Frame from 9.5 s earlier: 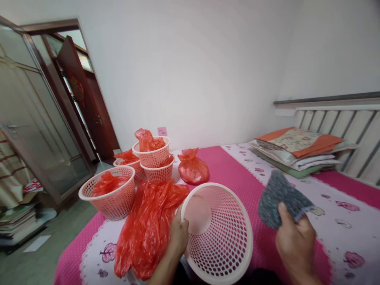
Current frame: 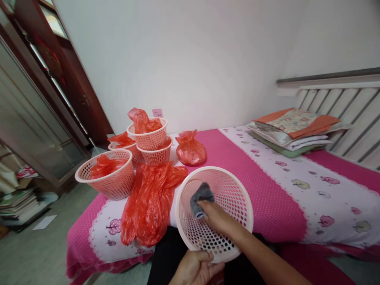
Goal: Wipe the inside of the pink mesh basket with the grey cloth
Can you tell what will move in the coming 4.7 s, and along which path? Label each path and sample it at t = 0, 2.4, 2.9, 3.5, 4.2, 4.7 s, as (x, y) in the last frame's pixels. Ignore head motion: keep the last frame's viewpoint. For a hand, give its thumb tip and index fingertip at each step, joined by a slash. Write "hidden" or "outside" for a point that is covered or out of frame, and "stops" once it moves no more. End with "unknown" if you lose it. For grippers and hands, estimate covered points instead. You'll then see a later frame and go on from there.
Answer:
empty pink mesh basket: (214, 213) (211, 209) (207, 205) (210, 209) (210, 212) (216, 216)
grey cloth: (202, 199) (194, 230) (199, 229) (206, 228) (207, 196) (202, 211)
left hand: (213, 260)/(214, 238) (205, 259)/(208, 240) (205, 247)/(208, 240) (206, 240)/(211, 242) (211, 250)/(212, 240) (215, 254)/(216, 243)
right hand: (205, 218)/(196, 206) (206, 252)/(196, 230) unknown

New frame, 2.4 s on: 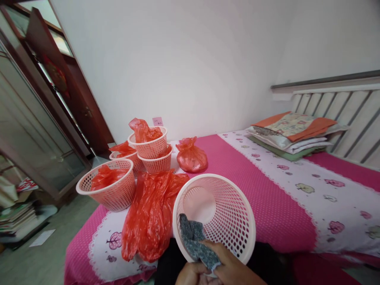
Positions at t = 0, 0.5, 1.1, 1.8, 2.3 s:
empty pink mesh basket: (214, 218) (210, 214) (213, 218) (213, 221) (220, 225)
grey cloth: (197, 241) (203, 240) (210, 238) (209, 204) (205, 221)
left hand: (210, 273)/(212, 252) (210, 259)/(212, 252) (210, 252)/(216, 255) (216, 263)/(217, 252) (221, 268)/(221, 255)

